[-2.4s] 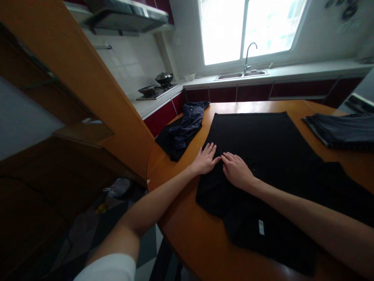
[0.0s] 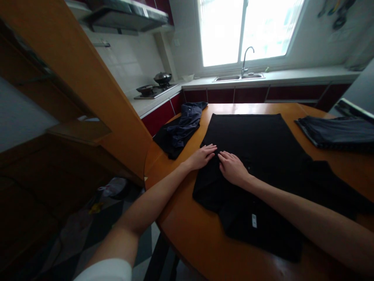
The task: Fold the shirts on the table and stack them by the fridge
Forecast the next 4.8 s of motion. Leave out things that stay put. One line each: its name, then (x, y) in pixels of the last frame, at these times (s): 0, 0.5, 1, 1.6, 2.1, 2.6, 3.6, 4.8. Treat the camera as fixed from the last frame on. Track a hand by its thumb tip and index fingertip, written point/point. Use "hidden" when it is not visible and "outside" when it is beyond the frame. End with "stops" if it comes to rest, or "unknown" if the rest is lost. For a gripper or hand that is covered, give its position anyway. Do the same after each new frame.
right hand: (220, 164)/(217, 155) (205, 196)/(196, 189) (206, 211)/(193, 197) (211, 168)/(204, 169) (214, 169)/(213, 158) stops

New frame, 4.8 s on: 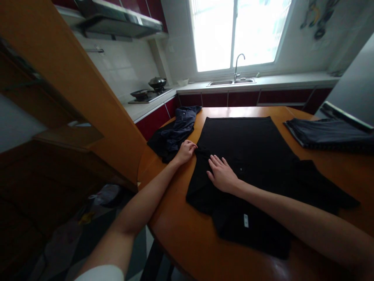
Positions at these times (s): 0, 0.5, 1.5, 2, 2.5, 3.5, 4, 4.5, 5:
left hand: (195, 147)/(197, 148) (202, 146)/(198, 152) (209, 157)/(209, 147) (211, 157)/(214, 151) (213, 160)/(214, 150) (215, 162)/(216, 152) (215, 163)/(215, 152) (219, 171)/(216, 157) (217, 164)/(211, 150)
right hand: (208, 172)/(208, 160) (207, 172)/(208, 160) (208, 172)/(208, 159) (210, 170)/(211, 157) (190, 214)/(189, 186) (191, 217)/(187, 197) (190, 214)/(186, 202) (205, 173)/(205, 179) (303, 151)/(301, 153)

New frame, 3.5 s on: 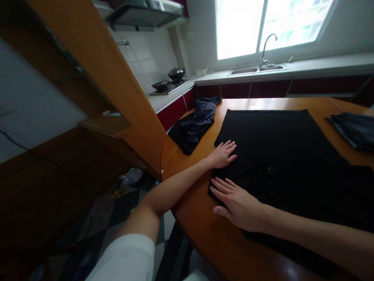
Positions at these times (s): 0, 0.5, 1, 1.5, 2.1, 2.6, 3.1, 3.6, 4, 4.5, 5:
black polo shirt: (272, 169) (272, 169) (269, 165) (269, 165) (267, 161) (270, 160) (270, 160) (264, 159) (264, 162) (266, 161) (265, 158)
left hand: (237, 157)/(238, 146) (237, 157)/(238, 146) (242, 167)/(238, 151) (241, 158)/(233, 143) (239, 153)/(239, 142) (246, 155)/(248, 146) (249, 159)/(252, 152) (301, 193)/(316, 191) (316, 199)/(325, 198) (318, 198)/(330, 197) (322, 175)/(331, 173)
right hand: (214, 209)/(209, 188) (213, 206)/(208, 193) (232, 167)/(230, 174) (359, 153)/(353, 155) (370, 191)/outside (356, 171)/(354, 164) (349, 153)/(342, 147) (332, 149)/(329, 152) (330, 153)/(326, 156) (336, 152)/(334, 156) (360, 152)/(344, 140)

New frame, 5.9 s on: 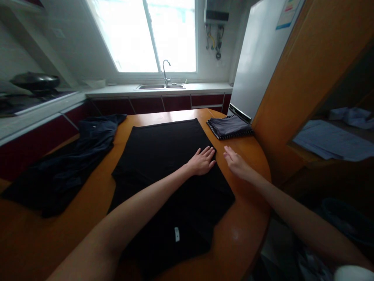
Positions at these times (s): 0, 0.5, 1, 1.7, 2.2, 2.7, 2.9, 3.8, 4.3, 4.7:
right hand: (222, 153)/(221, 146) (211, 150)/(208, 145) (215, 143)/(213, 138) (211, 148)/(208, 140) (196, 172)/(190, 162) (198, 172)/(193, 163) (198, 169)/(192, 159) (201, 186)/(192, 172) (201, 156)/(206, 146) (202, 158)/(207, 148)

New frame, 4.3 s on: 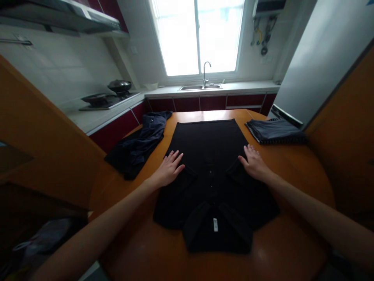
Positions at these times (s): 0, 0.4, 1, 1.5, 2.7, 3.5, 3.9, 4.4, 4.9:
left hand: (185, 165)/(183, 155) (183, 168)/(182, 157) (191, 175)/(191, 160) (191, 174)/(190, 161) (189, 172)/(185, 158) (183, 167)/(178, 156) (186, 168)/(181, 154) (194, 176)/(195, 161) (197, 188)/(203, 172)
right hand: (239, 156)/(244, 147) (240, 157)/(244, 148) (235, 162)/(237, 151) (234, 162)/(236, 152) (235, 162)/(239, 152) (239, 160)/(244, 150) (239, 158)/(242, 146) (231, 169)/(230, 155) (227, 186)/(218, 167)

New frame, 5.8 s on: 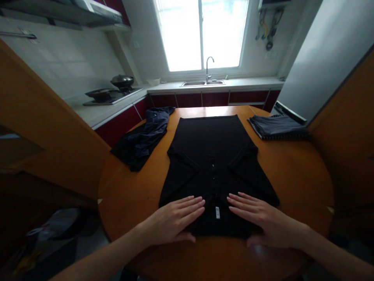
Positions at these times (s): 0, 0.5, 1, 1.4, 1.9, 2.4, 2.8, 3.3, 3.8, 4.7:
left hand: (195, 245)/(209, 209) (194, 222)/(206, 207) (197, 185)/(192, 194) (200, 179)/(189, 188) (192, 228)/(206, 214) (195, 226)/(212, 203) (197, 203)/(198, 210) (201, 189)/(197, 192) (210, 201)/(218, 183) (196, 220)/(199, 190)
right hand: (249, 249)/(228, 208) (246, 224)/(234, 210) (239, 186)/(235, 183) (234, 178)/(232, 176) (249, 218)/(237, 213) (243, 224)/(229, 206) (241, 197)/(243, 207) (236, 187)/(237, 187) (237, 192)/(228, 181) (238, 208)/(233, 183)

